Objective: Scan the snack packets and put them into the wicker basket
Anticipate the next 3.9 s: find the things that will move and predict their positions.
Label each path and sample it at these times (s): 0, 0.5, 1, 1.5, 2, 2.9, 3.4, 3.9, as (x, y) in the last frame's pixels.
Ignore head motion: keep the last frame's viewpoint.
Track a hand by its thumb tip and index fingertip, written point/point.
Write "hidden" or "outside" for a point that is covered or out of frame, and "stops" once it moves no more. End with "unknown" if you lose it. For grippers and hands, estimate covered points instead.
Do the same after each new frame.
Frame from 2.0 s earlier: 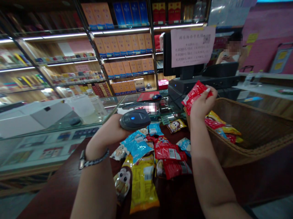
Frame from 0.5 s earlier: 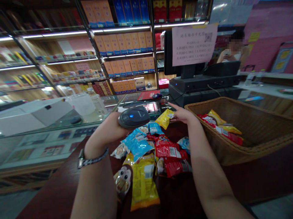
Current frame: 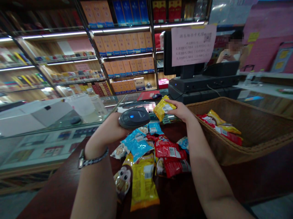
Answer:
yellow snack packet: (163, 108) (164, 104) (165, 104) (171, 97) (169, 99) stops
left hand: (137, 130)/(141, 123) (138, 129)/(142, 122) (135, 130)/(142, 123) (137, 129)/(141, 124) (138, 129)/(143, 122) (139, 128)/(145, 121) (141, 127)/(145, 117) (143, 125)/(146, 117)
right hand: (166, 113)/(164, 100) (165, 112)/(164, 97) (165, 111)/(165, 96) (170, 103)/(174, 91) (172, 98)/(173, 91) (169, 101)/(172, 91) (168, 105)/(169, 90) (168, 105)/(170, 90)

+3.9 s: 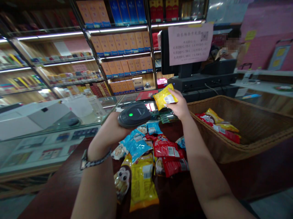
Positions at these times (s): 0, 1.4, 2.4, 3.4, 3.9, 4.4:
yellow snack packet: (165, 97) (248, 128) stops
light blue snack packet: (154, 128) (155, 128) (166, 97) (231, 122) stops
red snack packet: (167, 150) (167, 150) (167, 150) (167, 150) (165, 148) (163, 116)
left hand: (141, 125)/(143, 117) (136, 124)/(134, 121) (137, 125)/(135, 124) unknown
right hand: (166, 105)/(168, 89) (155, 130)/(158, 128) (167, 109)/(166, 92) (179, 98)/(183, 90) (162, 147)/(160, 141) (164, 105)/(164, 107)

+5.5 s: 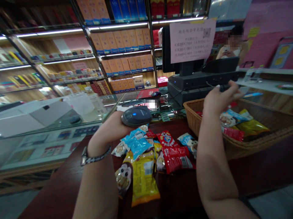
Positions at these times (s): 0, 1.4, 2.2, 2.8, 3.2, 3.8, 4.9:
red snack packet: (167, 140) (167, 129) (161, 117) (161, 114) (158, 112) (161, 109) (165, 128)
left hand: (139, 127)/(142, 121) (140, 127)/(142, 119) (140, 127)/(142, 120) (140, 127)/(141, 122) (140, 126)/(141, 123) (138, 125)/(140, 122) (139, 129)/(138, 126)
right hand: (218, 87)/(228, 79) (164, 128)/(166, 123) (161, 114)/(158, 109) (163, 110)/(157, 107) (161, 113)/(157, 105) (165, 112)/(158, 103) (167, 127)/(165, 121)

